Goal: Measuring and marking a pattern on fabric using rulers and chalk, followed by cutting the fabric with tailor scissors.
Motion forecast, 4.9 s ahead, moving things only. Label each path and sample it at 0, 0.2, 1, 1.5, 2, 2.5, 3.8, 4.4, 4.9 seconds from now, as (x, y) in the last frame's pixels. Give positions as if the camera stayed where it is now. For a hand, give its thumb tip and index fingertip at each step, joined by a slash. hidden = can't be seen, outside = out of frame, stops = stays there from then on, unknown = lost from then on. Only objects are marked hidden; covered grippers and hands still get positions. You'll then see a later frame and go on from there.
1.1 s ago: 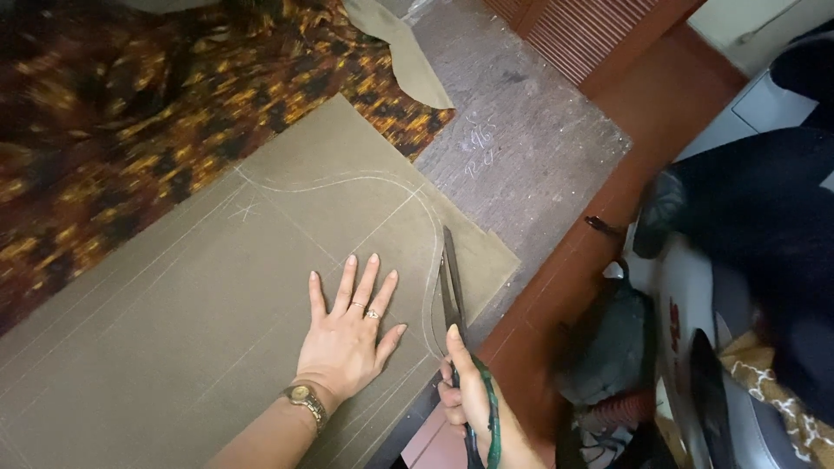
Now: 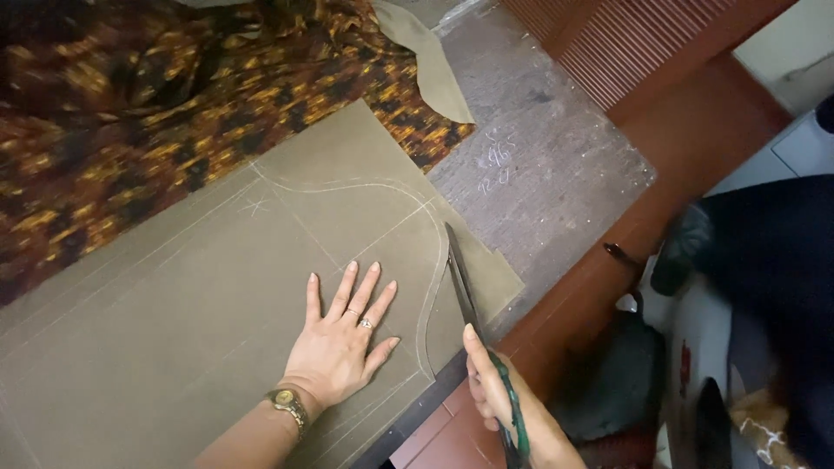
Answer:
tailor scissors with green handles: (477, 336) (480, 333) (489, 311) (484, 295) (492, 302) (493, 309) (501, 270) (494, 259) (500, 261)
left hand: (397, 341)/(394, 284) (398, 342)/(395, 284) (392, 336)/(387, 277) (410, 242)/(396, 195) stops
right hand: (466, 326)/(479, 377) (468, 326)/(487, 375) (492, 316)/(489, 360) (491, 302)/(490, 345) (499, 310)/(509, 354) (503, 318)/(508, 362) (512, 273)/(531, 305) (503, 265)/(508, 289) (522, 274)/(523, 293)

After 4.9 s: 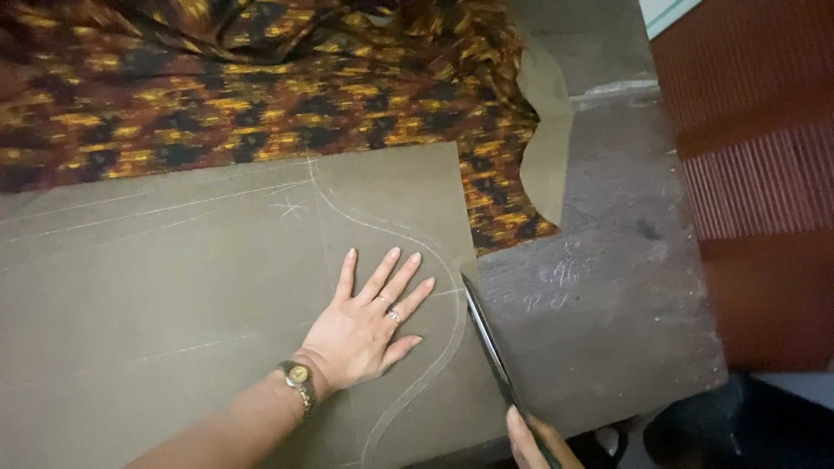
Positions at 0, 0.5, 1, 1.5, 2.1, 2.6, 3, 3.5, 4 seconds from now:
tailor scissors with green handles: (504, 383) (514, 367) (512, 349) (515, 330) (518, 310) (531, 307) (513, 279) (517, 274) (499, 254)
left hand: (421, 343)/(433, 284) (428, 336)/(426, 277) (425, 336)/(423, 276) stops
right hand: (519, 417)/(509, 431) (548, 376)/(530, 398) (524, 360)/(535, 405) unknown

